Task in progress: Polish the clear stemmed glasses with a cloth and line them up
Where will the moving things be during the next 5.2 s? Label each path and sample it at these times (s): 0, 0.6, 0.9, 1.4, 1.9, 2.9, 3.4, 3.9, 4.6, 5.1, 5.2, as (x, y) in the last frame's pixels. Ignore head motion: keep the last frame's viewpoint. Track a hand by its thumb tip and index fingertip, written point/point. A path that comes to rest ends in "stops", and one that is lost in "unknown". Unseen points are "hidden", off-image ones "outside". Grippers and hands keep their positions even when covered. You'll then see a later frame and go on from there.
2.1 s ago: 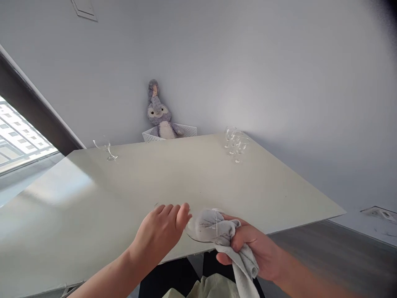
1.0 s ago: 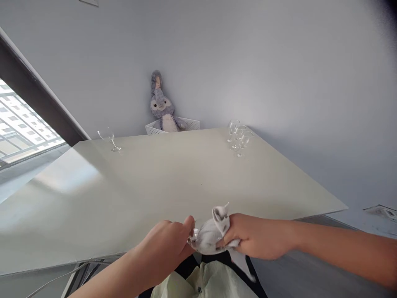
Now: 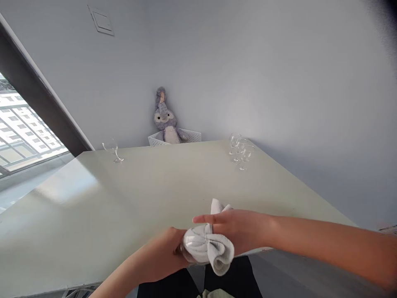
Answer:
light grey cloth: (213, 242) (212, 251) (223, 258) (232, 206) (189, 204) (203, 206) (203, 192) (203, 198) (194, 210) (193, 213) (195, 229)
clear stemmed glass: (191, 246) (191, 234) (198, 238) (195, 211) (195, 214) (192, 214) (200, 206) (196, 208) (174, 191) (176, 193) (179, 197)
left hand: (189, 256)/(185, 259) (179, 220)/(181, 226) (189, 219)/(188, 225) (199, 214)/(198, 200) (193, 221)/(193, 219) (188, 214)/(189, 218) (196, 216)/(198, 212) (198, 199)/(194, 191) (180, 189)/(176, 177) (178, 192)/(183, 178) (174, 200)/(189, 184)
right hand: (218, 247)/(227, 267) (216, 259)/(203, 234) (227, 264)/(220, 238) (232, 221)/(225, 198) (217, 206)/(194, 212) (203, 219)/(189, 212) (215, 198)/(203, 191) (207, 208)/(200, 194) (201, 198)/(184, 194) (187, 213)/(192, 215) (191, 222)/(196, 225)

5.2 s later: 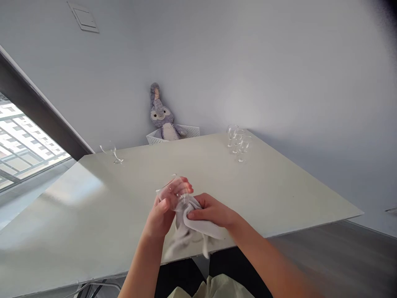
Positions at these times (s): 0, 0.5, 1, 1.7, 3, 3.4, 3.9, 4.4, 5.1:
light grey cloth: (192, 223) (192, 196) (183, 235) (192, 206) (198, 199) (193, 197) (178, 202) (185, 207) (186, 209)
clear stemmed glass: (174, 194) (172, 184) (172, 194) (156, 191) (165, 183) (175, 178) (157, 172) (139, 177) (166, 182)
left hand: (168, 198)/(184, 180) (178, 179)/(175, 172) (169, 184)/(179, 178) (143, 185)/(158, 172) (150, 178)/(165, 174) (181, 167)/(177, 167) (144, 160)/(164, 159) (112, 175)/(144, 156) (180, 175)/(171, 169)
right hand: (187, 217)/(194, 219) (187, 199)/(197, 205) (182, 229)/(184, 223) (195, 193)/(195, 206) (195, 200)/(196, 202) (190, 210)/(184, 214) (188, 205)/(184, 217) (178, 218)/(183, 205) (182, 217)/(185, 226)

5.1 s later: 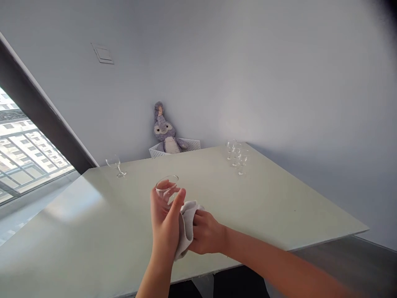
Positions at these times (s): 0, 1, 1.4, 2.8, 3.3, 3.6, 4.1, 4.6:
light grey cloth: (187, 223) (333, 249) (338, 258) hidden hidden hidden (194, 171) (194, 199)
clear stemmed glass: (169, 195) (241, 175) (250, 167) (246, 171) stops
clear stemmed glass: (116, 166) (116, 166) (116, 166) (116, 166) (114, 170) (121, 165) (182, 184) (178, 192)
left hand: (183, 189)/(174, 183) (248, 171)/(237, 163) (260, 167)/(243, 162) (119, 173)/(108, 172) (120, 169)/(117, 168) (129, 169)/(124, 166) (180, 192)/(182, 185) (169, 193)/(177, 185)
right hand: (184, 231)/(187, 242) (354, 234)/(339, 234) (351, 243)/(335, 243) unknown

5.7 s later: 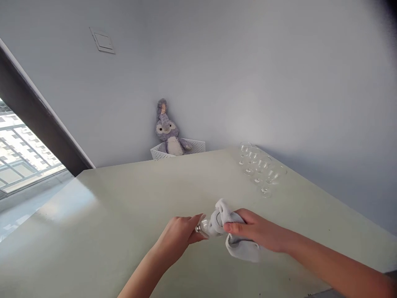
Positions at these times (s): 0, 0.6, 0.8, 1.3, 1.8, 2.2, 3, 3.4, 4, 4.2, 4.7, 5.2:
light grey cloth: (231, 228) (232, 224) (243, 249) (235, 260) (235, 224) (221, 221) (209, 197) (206, 204) (208, 212) (205, 207) (191, 198) (203, 219)
clear stemmed glass: (208, 226) (202, 219) (208, 227) (204, 226) (209, 256) (205, 230) (197, 211) (190, 205) (189, 205) (190, 210) (191, 207) (188, 191)
left hand: (205, 232)/(202, 235) (201, 228)/(189, 233) (201, 227)/(205, 220) (194, 220)/(199, 211) (213, 271)/(211, 287) (209, 243)/(201, 240) (197, 217)/(190, 221) (182, 206)/(183, 209) (184, 208)/(183, 213) (188, 214)/(181, 218) (193, 214)/(190, 221) (181, 205)/(183, 208)
right hand: (228, 229)/(231, 232) (229, 225)/(220, 227) (242, 248)/(217, 243) (240, 262)/(206, 237) (238, 229)/(226, 238) (243, 231)/(216, 242) (217, 208)/(206, 217) (219, 213)/(195, 220) (217, 225)/(191, 209) (223, 210)/(203, 219) (203, 205)/(193, 212) (205, 212)/(192, 205)

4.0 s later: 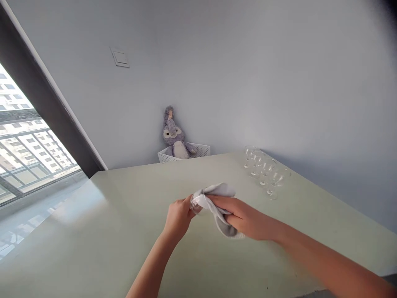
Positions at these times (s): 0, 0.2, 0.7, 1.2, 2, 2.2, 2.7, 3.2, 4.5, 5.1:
light grey cloth: (217, 207) (214, 203) (201, 196) (213, 215) (203, 186) (202, 180) (193, 198) (196, 199) (207, 197) (203, 211)
clear stemmed glass: (198, 203) (200, 207) (200, 204) (197, 190) (198, 198) (199, 192) (187, 197) (182, 197) (179, 191) (181, 191)
left hand: (193, 206)/(193, 210) (198, 211)/(192, 215) (202, 212)/(199, 218) (190, 203)/(193, 206) (199, 204)/(196, 213) (203, 201)/(201, 212) (196, 208)/(197, 211) (191, 211)/(194, 218) (176, 189)/(176, 178) (172, 189)/(182, 183)
right hand: (226, 219)/(202, 205) (231, 206)/(213, 214) (212, 202)/(203, 209) (214, 209)/(202, 202) (210, 177)/(206, 181) (208, 173)/(205, 181) (193, 202)/(193, 201) (202, 208)/(199, 205) (211, 200)/(210, 203) (202, 210)/(203, 214)

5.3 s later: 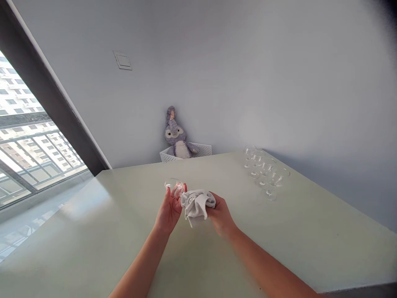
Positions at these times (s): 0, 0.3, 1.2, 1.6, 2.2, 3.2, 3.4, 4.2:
light grey cloth: (197, 204) (200, 207) (186, 211) (206, 225) (210, 232) (349, 254) (338, 248) hidden
clear stemmed glass: (176, 190) (186, 194) (179, 187) (181, 187) (196, 204) (292, 201) (297, 194) (308, 198)
left hand: (171, 188)/(180, 185) (180, 190)/(191, 190) (176, 186)/(186, 184) (170, 184)/(183, 175) (186, 205)/(203, 201) (297, 203)/(278, 184) (308, 201)/(282, 183) (311, 234)/(299, 205)
right hand: (197, 206)/(199, 204) (203, 209)/(202, 210) (195, 217)/(182, 217) (200, 222)/(203, 226) (218, 233)/(227, 238) (346, 245)/(335, 243) (339, 246)/(326, 235) unknown

